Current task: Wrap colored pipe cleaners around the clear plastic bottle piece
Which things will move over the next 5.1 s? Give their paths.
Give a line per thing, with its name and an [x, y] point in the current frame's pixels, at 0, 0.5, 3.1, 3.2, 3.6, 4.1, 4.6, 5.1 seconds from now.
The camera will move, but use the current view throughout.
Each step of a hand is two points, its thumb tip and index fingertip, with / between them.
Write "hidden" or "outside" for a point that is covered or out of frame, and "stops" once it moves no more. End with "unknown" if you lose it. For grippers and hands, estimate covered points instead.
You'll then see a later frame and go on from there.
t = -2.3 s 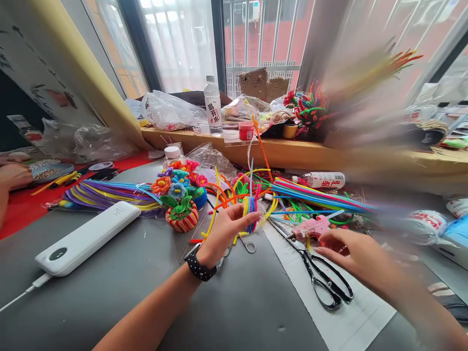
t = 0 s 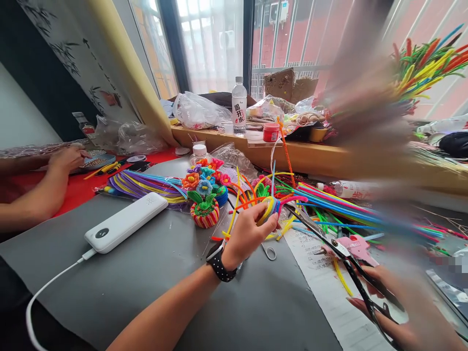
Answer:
clear plastic bottle piece wrapped in colored pipe cleaners: [270, 212] [276, 214] [277, 220] [278, 220] [278, 220] [278, 220] [278, 221] [280, 225]
large black-handled scissors: [350, 265] [346, 267] hidden [331, 280] [329, 279] [325, 276] stops
left hand: [280, 215]/[278, 222] [285, 221]/[284, 227] [291, 229]/[284, 236] [290, 228]/[284, 234] [291, 228]/[283, 235] [290, 227]/[280, 235] [292, 228]/[281, 238] [293, 231]/[283, 239]

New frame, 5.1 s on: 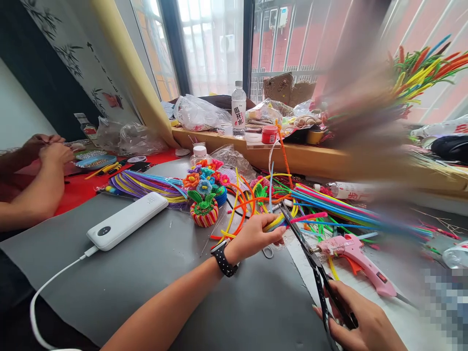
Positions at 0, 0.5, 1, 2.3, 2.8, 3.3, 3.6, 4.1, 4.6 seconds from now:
clear plastic bottle piece wrapped in colored pipe cleaners: [276, 223] [276, 222] [277, 222] [280, 217] [288, 219] [290, 218] [291, 218] [292, 219] [292, 222]
large black-handled scissors: [318, 272] [316, 271] [316, 270] [323, 271] [311, 278] stops
left hand: [289, 229]/[280, 237] [288, 228]/[280, 236] [290, 230]/[281, 238] [288, 229]/[288, 231] [294, 242]/[294, 236] [295, 243]/[292, 232] [295, 242]/[292, 232] [296, 244]/[294, 233] [300, 248]/[297, 239]
right hand: [319, 310]/[324, 291] [317, 309]/[322, 298] [318, 308]/[326, 302] [321, 292]/[325, 290] [318, 249]/[318, 223] [300, 232]/[294, 200] [301, 231]/[295, 202] [312, 231]/[298, 202] [309, 229]/[300, 205]

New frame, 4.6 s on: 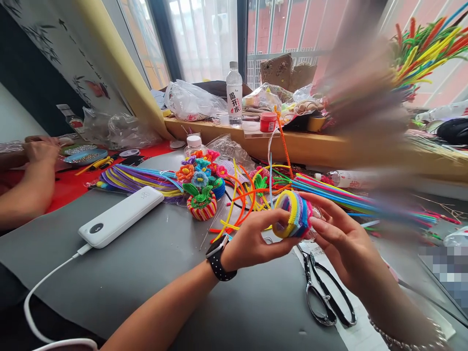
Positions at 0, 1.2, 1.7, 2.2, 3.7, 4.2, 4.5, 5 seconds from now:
clear plastic bottle piece wrapped in colored pipe cleaners: [294, 214] [291, 213] [292, 214] [299, 220] [307, 216] [293, 215] [289, 215] [287, 216]
left hand: [302, 242]/[298, 231] [303, 235]/[300, 230] [300, 235]/[299, 233] [303, 248]/[302, 247] [300, 242]/[302, 242] [303, 234]/[290, 194] [300, 225]/[292, 201] [280, 206]/[293, 203]
right hand: [312, 222]/[302, 196] [305, 220]/[298, 198] [306, 222]/[300, 199] [320, 222]/[311, 191] [302, 238]/[309, 191] [304, 215]/[298, 197] [324, 212]/[297, 200] [309, 219]/[295, 203]

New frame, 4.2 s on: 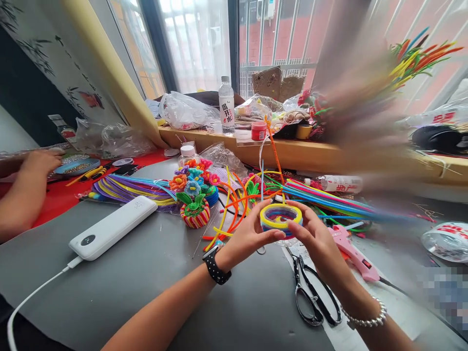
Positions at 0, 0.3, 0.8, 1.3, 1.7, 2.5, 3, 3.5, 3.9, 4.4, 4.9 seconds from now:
clear plastic bottle piece wrapped in colored pipe cleaners: [281, 220] [277, 221] [276, 221] [279, 213] [282, 212] [285, 217] [282, 219] [282, 217] [283, 218] [286, 215] [278, 210]
left hand: [289, 238]/[278, 200] [286, 229]/[281, 207] [269, 212]/[281, 209] [274, 214]/[267, 205] [282, 227]/[273, 207] [281, 225]/[275, 212] [271, 213]/[274, 230] [272, 212]/[277, 230] [273, 214]/[279, 228] [275, 217]/[281, 228] [271, 214]/[288, 228]
right hand: [290, 220]/[287, 203] [308, 216]/[286, 205] [294, 223]/[284, 209] [290, 229]/[288, 224] [293, 234]/[288, 225] [298, 227]/[293, 230] [301, 228]/[293, 227] [294, 234]/[290, 227] [296, 234]/[296, 233] [295, 230]/[292, 226] [305, 214]/[299, 202]

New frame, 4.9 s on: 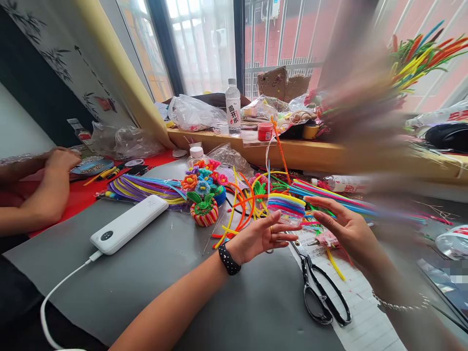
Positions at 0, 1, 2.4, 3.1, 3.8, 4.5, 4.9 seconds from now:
clear plastic bottle piece wrapped in colored pipe cleaners: [286, 210] [291, 218] [252, 182] [252, 182] [241, 179] [245, 179] [237, 174]
left hand: [280, 213]/[296, 227] [273, 204]/[287, 236] [255, 194]/[252, 191] [256, 195]/[253, 192] [242, 185]/[248, 186] [242, 185]/[249, 187] [232, 180]/[245, 182]
right hand: [313, 214]/[307, 202] [299, 240]/[298, 234] unknown

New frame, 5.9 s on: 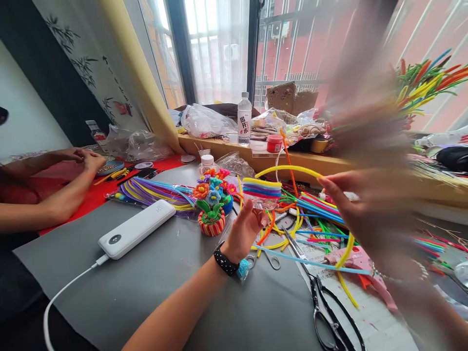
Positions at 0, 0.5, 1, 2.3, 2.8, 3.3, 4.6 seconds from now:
clear plastic bottle piece wrapped in colored pipe cleaners: [262, 192] [263, 193] [251, 185] [276, 203] [280, 209] [280, 209] [285, 210]
yellow pipe cleaner: [320, 177] [322, 172] [331, 242] hidden [341, 213] [317, 219] [311, 225]
light blue pipe cleaner: [311, 262] [322, 294] [322, 294] hidden hidden hidden hidden
left hand: [250, 199]/[263, 211] [254, 199]/[267, 207] [241, 190]/[260, 196] [272, 213]/[272, 215] [281, 217]/[280, 223] [273, 209]/[291, 209] [271, 210]/[290, 211]
right hand: [324, 181]/[325, 182] [334, 178]/[328, 177] [332, 254]/[322, 253] unknown

